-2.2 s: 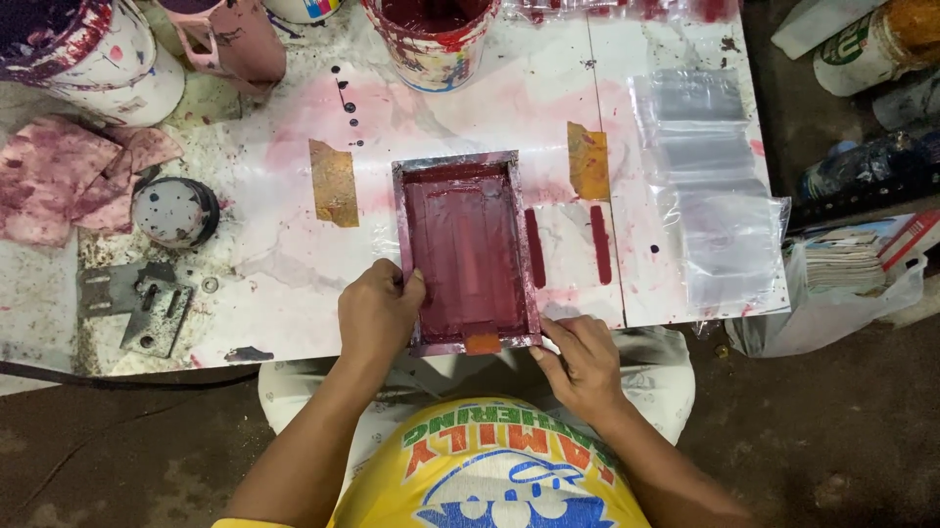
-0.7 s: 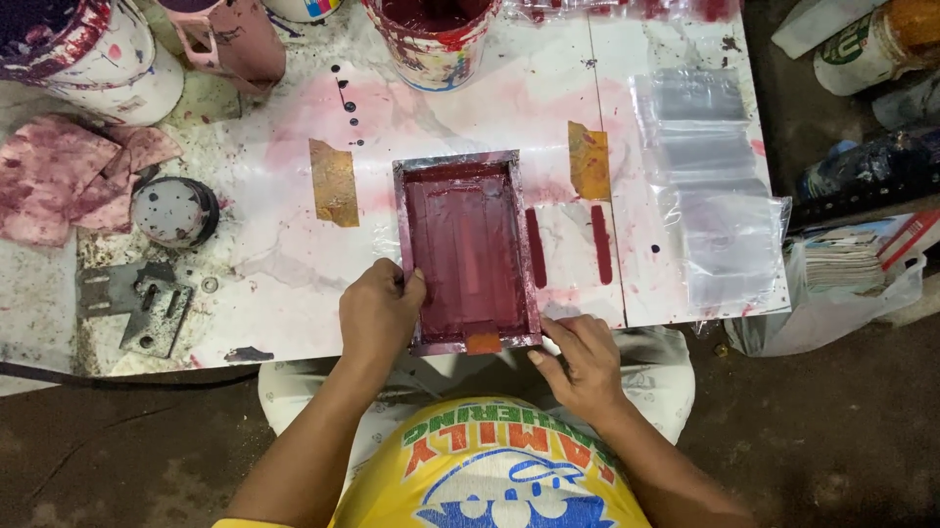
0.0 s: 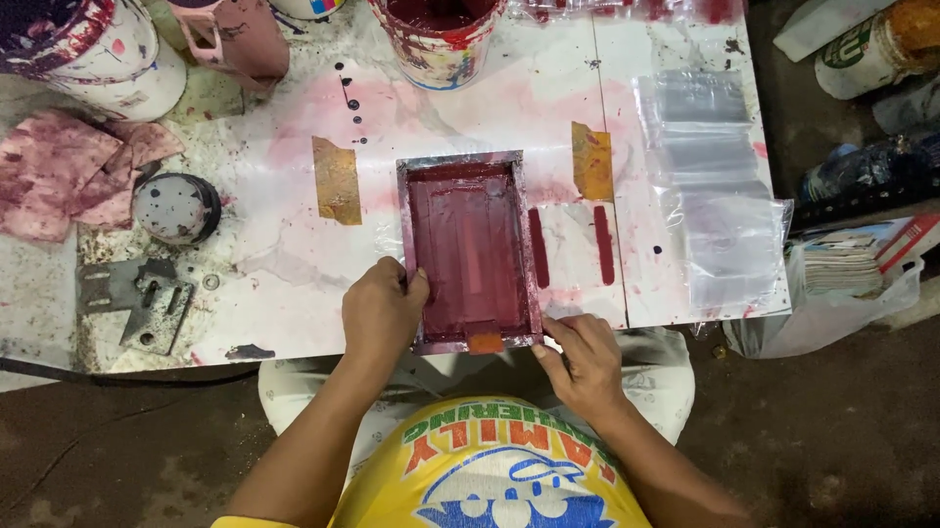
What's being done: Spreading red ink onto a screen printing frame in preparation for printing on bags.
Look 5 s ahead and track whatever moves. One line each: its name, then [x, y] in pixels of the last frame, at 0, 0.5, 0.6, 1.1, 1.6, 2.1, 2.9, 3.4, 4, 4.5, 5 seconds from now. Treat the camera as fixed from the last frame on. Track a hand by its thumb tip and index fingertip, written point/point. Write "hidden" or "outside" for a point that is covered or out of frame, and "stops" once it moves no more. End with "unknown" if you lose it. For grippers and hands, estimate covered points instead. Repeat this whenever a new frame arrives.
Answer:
small orange-handled squeegee: [485, 339] [485, 339] [485, 339] [485, 339] [485, 339] [485, 339] [484, 332] [487, 272] [478, 177] [474, 183] [501, 319]
left hand: [421, 279]/[403, 288] [423, 278]/[406, 285] [425, 277]/[406, 285] [425, 274]/[402, 252] [440, 305]/[403, 252] [446, 356]/[407, 254] [441, 358]/[411, 252] stops
right hand: [534, 342]/[539, 323] [533, 336]/[540, 320] [532, 336]/[544, 312] [530, 336]/[535, 314] [534, 337]/[536, 316] [530, 331]/[532, 317] [483, 338]/[483, 331] [498, 270]/[501, 260] [470, 172]/[476, 175] [466, 181]/[478, 185] [496, 321]/[511, 329]

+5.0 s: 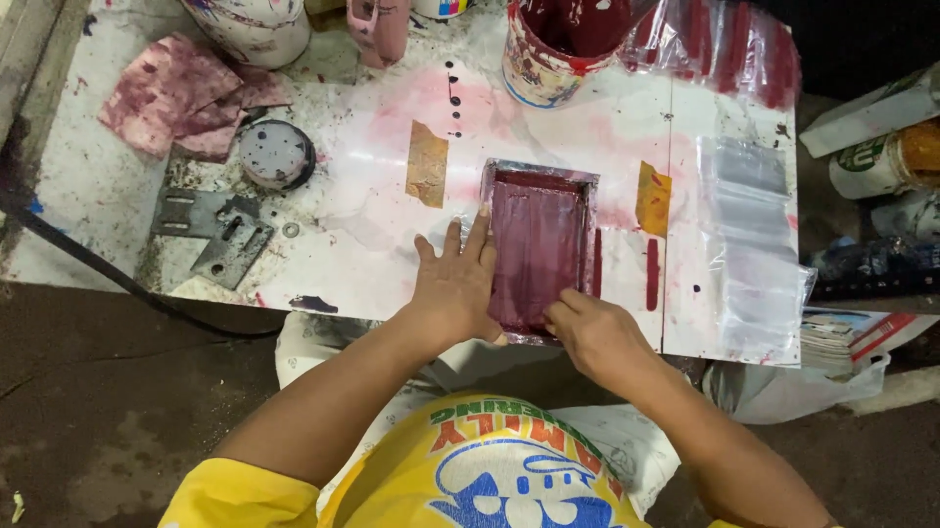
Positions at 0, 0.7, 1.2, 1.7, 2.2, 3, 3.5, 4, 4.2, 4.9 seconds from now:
small orange-handled squeegee: [555, 321] [560, 215] [558, 203] [549, 208] [556, 191] [542, 205] [559, 189] [548, 324] [563, 279] [540, 273]
right hand: [551, 321]/[561, 332] [564, 216]/[572, 200] [555, 204]/[562, 190] [548, 209]/[552, 195] [556, 184]/[561, 188] [535, 209]/[536, 209] [556, 185]/[563, 185] [542, 321]/[555, 333] [561, 279]/[569, 272] [545, 275]/[557, 286]

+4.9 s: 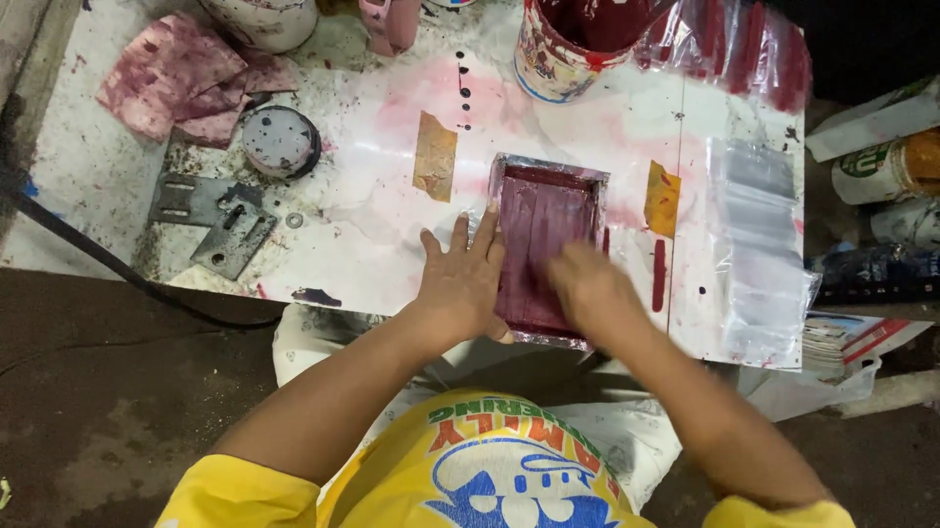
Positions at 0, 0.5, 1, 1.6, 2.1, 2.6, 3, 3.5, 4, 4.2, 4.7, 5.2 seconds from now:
small orange-handled squeegee: [546, 271] [556, 215] [540, 196] [548, 228] [524, 177] [552, 279] [552, 315] [564, 196] [566, 200] [563, 185] [519, 198] [547, 290]
right hand: [553, 273]/[563, 284] [557, 220]/[563, 211] [535, 197]/[544, 202] [545, 232]/[555, 223] [525, 179]/[529, 173] [546, 280]/[560, 284] [548, 315]/[561, 316] [566, 198]/[576, 183] [567, 201]/[575, 187] [569, 193]/[576, 168] [521, 206]/[533, 215] [549, 293]/[549, 285]

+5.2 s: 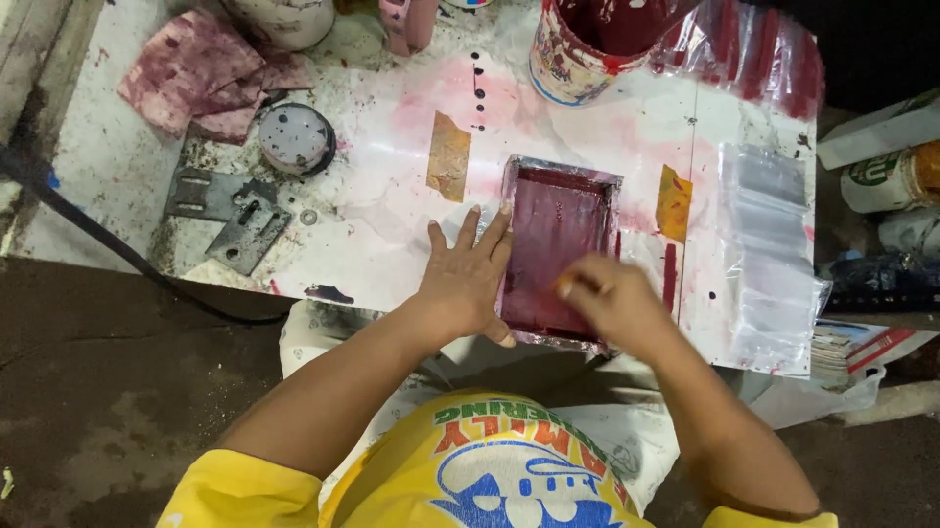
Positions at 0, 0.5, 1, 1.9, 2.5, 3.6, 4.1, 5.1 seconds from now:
small orange-handled squeegee: [558, 290] [575, 202] [578, 202] [534, 172] [525, 320] [571, 198] [582, 184] [588, 227]
left hand: [512, 346]/[508, 239] [510, 345]/[507, 237] [509, 343]/[508, 237] [512, 344]/[516, 221] [513, 348]/[515, 222] [511, 347]/[510, 235] stops
right hand: [561, 293]/[561, 285] [573, 200]/[588, 187] [578, 204]/[589, 191] [542, 174]/[541, 168] [527, 326]/[524, 319] [577, 198]/[586, 187] [586, 185]/[586, 174] [592, 227]/[598, 221]

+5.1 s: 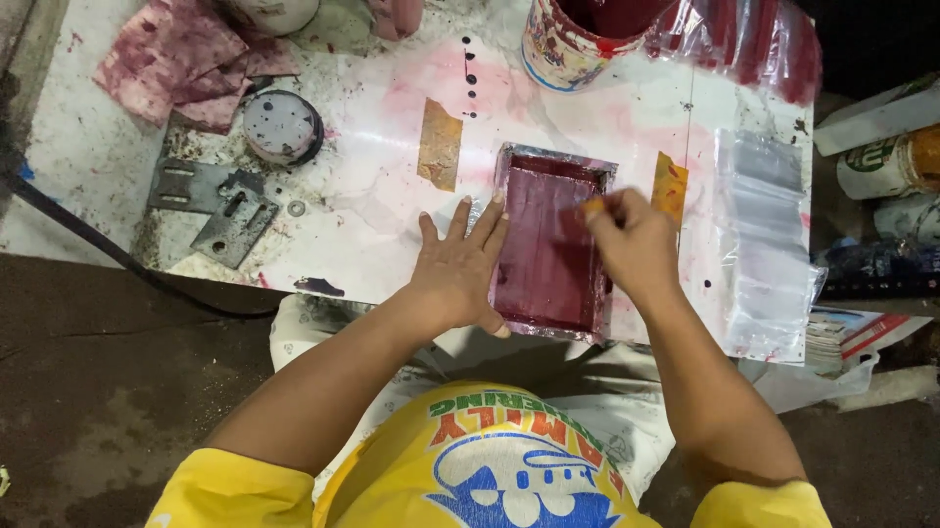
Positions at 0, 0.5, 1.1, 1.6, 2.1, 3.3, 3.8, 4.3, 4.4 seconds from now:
small orange-handled squeegee: [583, 216] [569, 190] [565, 174] [558, 306] [579, 204] [566, 174] [559, 293] [569, 239] [583, 201]
right hand: [588, 216]/[594, 209] [567, 193]/[579, 175] [576, 179]/[574, 168] [552, 308]/[561, 318] [581, 205]/[588, 188] [566, 165]/[562, 164] [555, 290]/[557, 292] [577, 226]/[577, 223] [587, 201]/[596, 185]

